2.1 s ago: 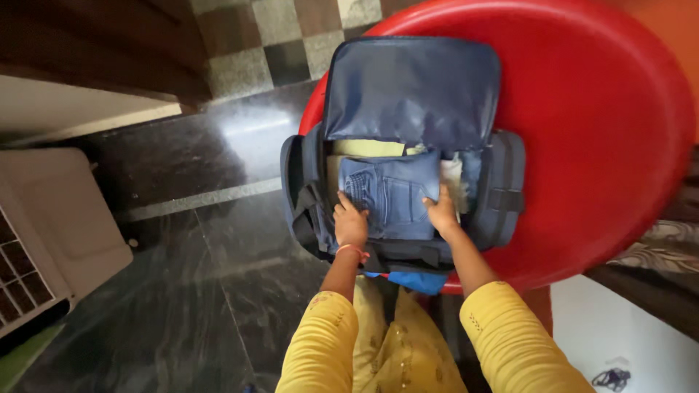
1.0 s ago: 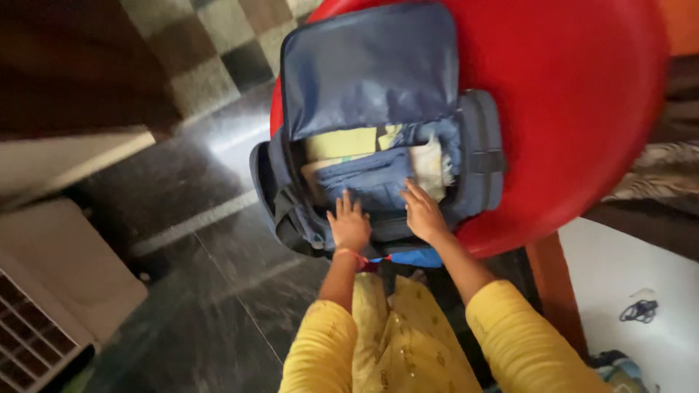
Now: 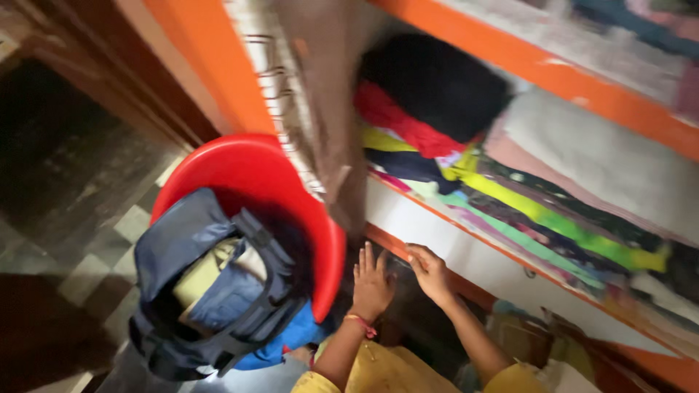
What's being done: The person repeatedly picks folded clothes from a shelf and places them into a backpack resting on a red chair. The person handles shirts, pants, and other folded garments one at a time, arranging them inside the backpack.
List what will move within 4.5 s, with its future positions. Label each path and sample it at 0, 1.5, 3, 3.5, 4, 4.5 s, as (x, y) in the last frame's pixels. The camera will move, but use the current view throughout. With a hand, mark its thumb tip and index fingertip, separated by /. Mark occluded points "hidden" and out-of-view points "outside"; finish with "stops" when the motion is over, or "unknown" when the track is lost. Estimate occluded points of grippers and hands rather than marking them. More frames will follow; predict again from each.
folded white striped and pink clothes: (601, 164) (638, 183) (694, 251) (617, 374) outside outside
left hand: (394, 277)/(383, 249) (559, 230)/(570, 190) (679, 263)/(680, 228) (535, 332)/(539, 319) outside/(545, 374) (516, 358)/(515, 349)
right hand: (411, 258)/(408, 249) (583, 177)/(599, 154) outside/(644, 285) outside/(645, 384) outside outside/(566, 389)

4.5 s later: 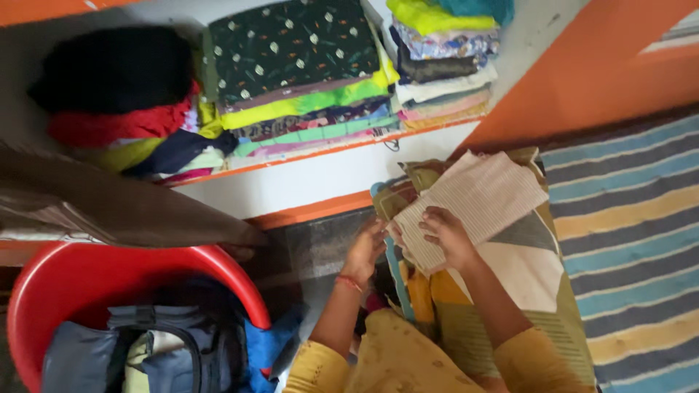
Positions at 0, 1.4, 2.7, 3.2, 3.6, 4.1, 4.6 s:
folded white striped and pink clothes: (467, 207) (419, 187) stops
dark green patterned garment: (291, 49) (291, 49) (302, 44) (289, 26) (315, 56) (312, 59) (328, 66)
left hand: (380, 225)/(383, 218) (265, 121)/(272, 114) (315, 132)/(292, 93) (317, 117)/(294, 96) (229, 117)/(255, 96) (266, 106)/(253, 106) (261, 131)/(258, 141)
right hand: (429, 219)/(427, 212) (297, 83)/(293, 64) (301, 70)/(291, 54) (301, 17)/outside (329, 86)/(316, 71) (359, 62)/(362, 43) (379, 30)/(383, 25)

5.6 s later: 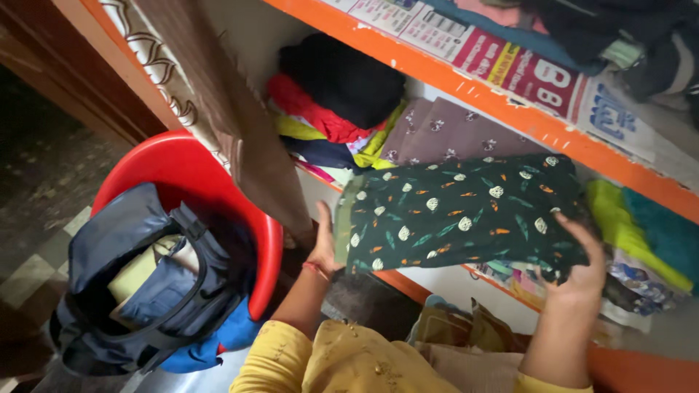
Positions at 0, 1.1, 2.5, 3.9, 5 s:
dark green patterned garment: (461, 215) (208, 293) (168, 263) (192, 275) (141, 316)
left hand: (325, 202)/(366, 207) (212, 321)/(209, 309) (189, 292)/(169, 287) (210, 293)/(204, 276) (261, 300)/(249, 278)
right hand: (566, 221)/(559, 206) (278, 278)/(277, 256) (208, 261)/(192, 233) (235, 281)/(231, 255) (265, 295)/(269, 277)

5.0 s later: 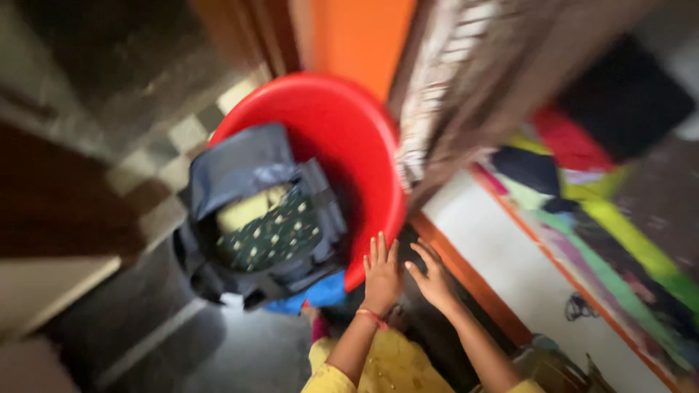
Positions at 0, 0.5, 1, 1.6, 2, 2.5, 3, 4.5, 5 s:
mauve printed garment: (661, 202) (661, 202) (661, 202) (661, 202) (678, 218) (683, 224) outside (366, 298) (292, 240)
left hand: (402, 269)/(393, 240) (523, 290)/(521, 254) (608, 311)/(606, 269) (613, 312)/(608, 271) (612, 286)/(615, 250) (627, 294)/(636, 255) (670, 274)/(641, 247) (312, 313)/(310, 294) (273, 258)/(257, 254)
right hand: (409, 264)/(415, 245) (581, 300)/(596, 285) outside (697, 295)/outside (654, 256)/(695, 227) (693, 234)/outside outside (423, 288)/(432, 270) (325, 232)/(325, 216)

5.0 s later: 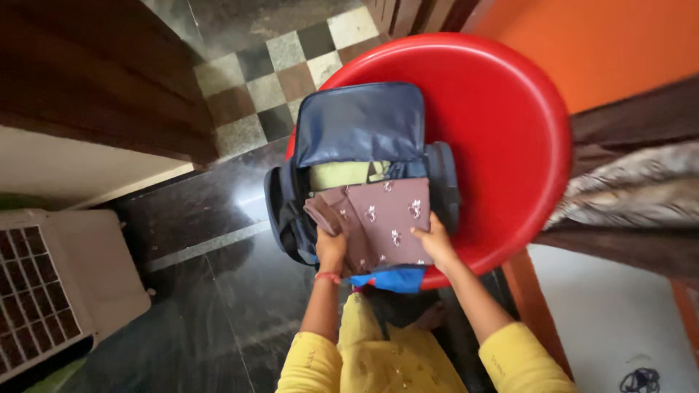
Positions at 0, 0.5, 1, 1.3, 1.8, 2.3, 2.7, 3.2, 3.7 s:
mauve printed garment: (374, 224) (385, 203) (380, 191) (375, 199) (376, 196) (346, 200) stops
left hand: (345, 233)/(327, 221) (339, 211)/(330, 200) (374, 206)/(352, 183) (381, 217)/(364, 190) (383, 215)/(363, 186) (374, 239)/(365, 225) (498, 311)/(494, 284) outside/(668, 388) outside
right hand: (412, 230)/(418, 211) (428, 207)/(436, 198) (386, 210)/(403, 186) (385, 199)/(407, 181) (386, 196)/(410, 183) (386, 231)/(391, 220) (528, 308)/(529, 296) outside outside

